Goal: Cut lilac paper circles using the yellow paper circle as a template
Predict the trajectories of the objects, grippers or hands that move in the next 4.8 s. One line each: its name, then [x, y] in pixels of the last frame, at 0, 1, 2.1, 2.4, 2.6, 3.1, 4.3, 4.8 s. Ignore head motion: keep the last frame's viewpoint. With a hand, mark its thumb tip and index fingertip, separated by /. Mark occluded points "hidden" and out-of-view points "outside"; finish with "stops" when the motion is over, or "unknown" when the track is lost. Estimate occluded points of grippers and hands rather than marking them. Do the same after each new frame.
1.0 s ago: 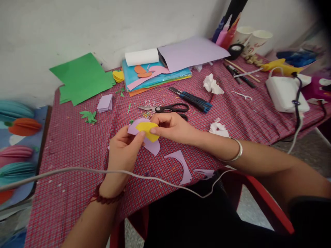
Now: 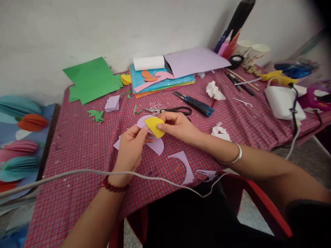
yellow paper semicircle template: [155, 127] [159, 129] [157, 130] [150, 121] [152, 120] [153, 122] [149, 133] [135, 125]
left hand: [151, 127]/[153, 128] [156, 130]/[160, 132] [152, 126]/[157, 129] [142, 123]/[148, 131] [144, 124]/[149, 134] [144, 125]/[150, 132] [152, 128]/[149, 133] [141, 124]/[136, 123]
right hand: [156, 127]/[161, 128] [160, 127]/[165, 128] [157, 124]/[158, 120] [157, 116]/[154, 129] [158, 118]/[158, 125] [154, 132]/[155, 133] [152, 145]/[158, 146] [170, 122]/[165, 119]

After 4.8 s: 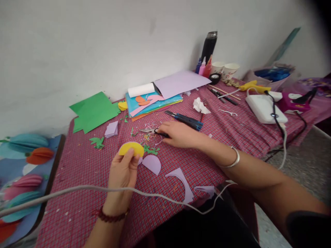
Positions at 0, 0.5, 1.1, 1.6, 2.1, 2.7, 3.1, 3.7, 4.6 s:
yellow paper semicircle template: [131, 149] [123, 152] [114, 154] [115, 157] [115, 157] [116, 158] [117, 159] [120, 160] [123, 159]
black-handled scissors: [158, 132] [160, 132] [145, 145] [141, 155] [142, 156] [142, 156] [144, 154] stops
left hand: [137, 148]/[132, 148] [129, 147]/[124, 149] [120, 148]/[118, 150] [122, 147]/[119, 148] [123, 148]/[120, 150] [123, 148]/[120, 151] [125, 149]/[122, 151] [129, 152]/[126, 153] [131, 151]/[128, 152]
right hand: [164, 142]/[160, 139] [170, 137]/[166, 131] [157, 158]/[142, 142] [151, 169]/[139, 154] [149, 168]/[139, 154] [148, 169]/[138, 155] [151, 166]/[141, 154] stops

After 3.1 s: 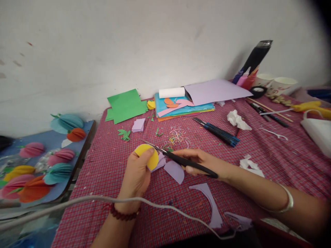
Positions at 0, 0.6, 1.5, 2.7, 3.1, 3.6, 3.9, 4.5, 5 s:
yellow paper semicircle template: [147, 156] [150, 157] [152, 157] [162, 159] [153, 164] [154, 164] [154, 164] [152, 163] [151, 165]
black-handled scissors: [178, 158] [178, 159] [177, 159] [192, 142] [190, 154] [187, 156] [186, 157] [184, 159] [184, 155]
left hand: [157, 148]/[152, 149] [160, 151]/[155, 152] [162, 151]/[157, 151] [160, 150]/[165, 155] [159, 155]/[160, 156] [155, 152]/[158, 154] [156, 153]/[159, 158] [155, 152]/[156, 158] [156, 155]/[156, 162]
right hand: [183, 173]/[168, 157] [182, 172]/[169, 157] [180, 171]/[168, 157] [192, 152]/[181, 133] [197, 168]/[180, 148] [196, 169]/[179, 151] unknown

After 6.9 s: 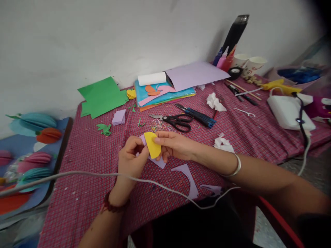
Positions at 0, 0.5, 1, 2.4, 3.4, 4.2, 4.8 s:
yellow paper semicircle template: [153, 145] [157, 125] [156, 128] [174, 155] [174, 155] [174, 155] [171, 154]
folded lilac paper semicircle: [144, 140] [154, 156] [158, 161] [149, 149] [149, 146] [153, 109] [153, 109]
folded lilac paper semicircle: [159, 162] [159, 162] [159, 162] [155, 145] [153, 139] [160, 111] [160, 111]
left hand: [150, 146]/[147, 149] [156, 160]/[154, 164] [160, 167]/[165, 148] [146, 150]/[146, 146] [146, 145]/[145, 147] [133, 126]/[130, 125] [120, 149]/[123, 146]
right hand: [153, 142]/[153, 143] [159, 126]/[162, 128] [158, 126]/[162, 129] [158, 139]/[160, 138] [155, 138]/[162, 137] [165, 127]/[165, 129] [175, 157]/[168, 149]

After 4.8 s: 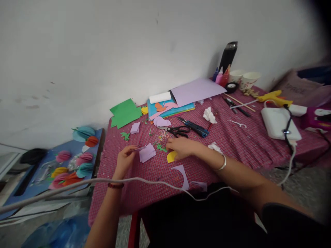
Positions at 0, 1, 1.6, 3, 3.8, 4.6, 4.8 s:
yellow paper semicircle template: [172, 156] [159, 143] [156, 154] [161, 144] stops
folded lilac paper rectangle: [146, 152] [154, 141] [150, 142] [160, 141] stops
left hand: [136, 150]/[138, 149] [155, 145]/[155, 142] [150, 144]/[149, 142] [160, 145]/[159, 148] [158, 143]/[159, 147] [160, 144]/[159, 148] [160, 144]/[159, 148]
right hand: [174, 158]/[169, 153] [160, 143]/[161, 145] [162, 151]/[157, 154] [161, 143]/[165, 144] stops

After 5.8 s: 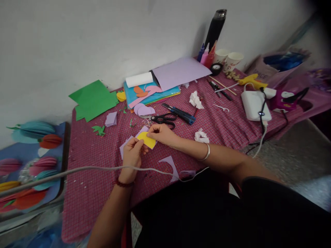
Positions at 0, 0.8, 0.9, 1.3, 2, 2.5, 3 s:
yellow paper semicircle template: [147, 140] [136, 135] [138, 135] [136, 137] [137, 138] [137, 138] [125, 140]
folded lilac paper rectangle: [145, 136] [137, 132] [138, 132] [136, 134] [136, 135] [137, 135] [122, 138]
left hand: [144, 140]/[142, 145] [135, 138]/[133, 144] [135, 138]/[133, 144] [142, 139]/[141, 144] [141, 141]/[143, 148] [139, 140]/[140, 145] [135, 140]/[130, 138]
right hand: [147, 135]/[150, 136] [140, 145]/[144, 146] [141, 144]/[145, 146] [145, 147]/[146, 146] [143, 144]/[149, 145] [145, 143]/[149, 146] [155, 129]/[155, 130]

